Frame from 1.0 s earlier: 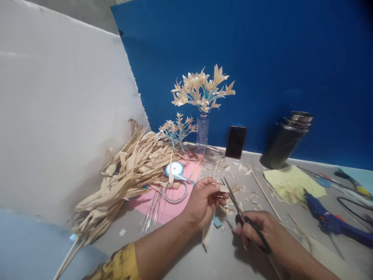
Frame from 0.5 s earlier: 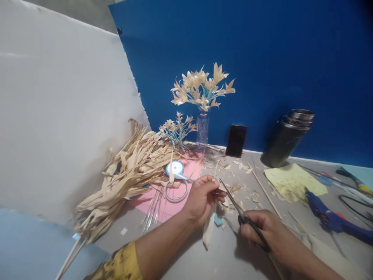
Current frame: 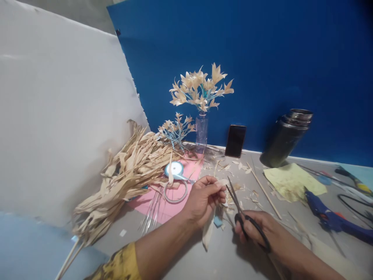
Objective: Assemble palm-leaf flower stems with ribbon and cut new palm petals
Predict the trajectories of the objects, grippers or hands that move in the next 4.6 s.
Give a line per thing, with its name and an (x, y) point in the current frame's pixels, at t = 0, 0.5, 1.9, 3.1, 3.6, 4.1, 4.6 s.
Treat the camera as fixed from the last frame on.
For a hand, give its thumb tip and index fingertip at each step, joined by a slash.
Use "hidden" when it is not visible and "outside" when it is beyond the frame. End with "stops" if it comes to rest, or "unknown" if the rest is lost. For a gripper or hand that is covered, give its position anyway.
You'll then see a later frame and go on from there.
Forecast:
black-handled scissors: (241, 213) (240, 210) (244, 214) (244, 221) (246, 221) (257, 202) (264, 201)
small dried palm-leaf piece: (222, 184) (228, 191) (225, 191) (223, 198) (222, 196) (233, 205) (242, 203)
left hand: (224, 184)/(216, 184) (233, 195)/(223, 195) (227, 194)/(221, 194) (221, 200)/(219, 195) (222, 199)/(220, 194) (238, 206)/(230, 205) (247, 208)/(237, 205)
right hand: (234, 222)/(240, 240) (233, 219)/(242, 238) (238, 224)/(251, 247) (242, 242)/(256, 256) (246, 243)/(261, 254) (242, 218)/(240, 210) (243, 207)/(247, 204)

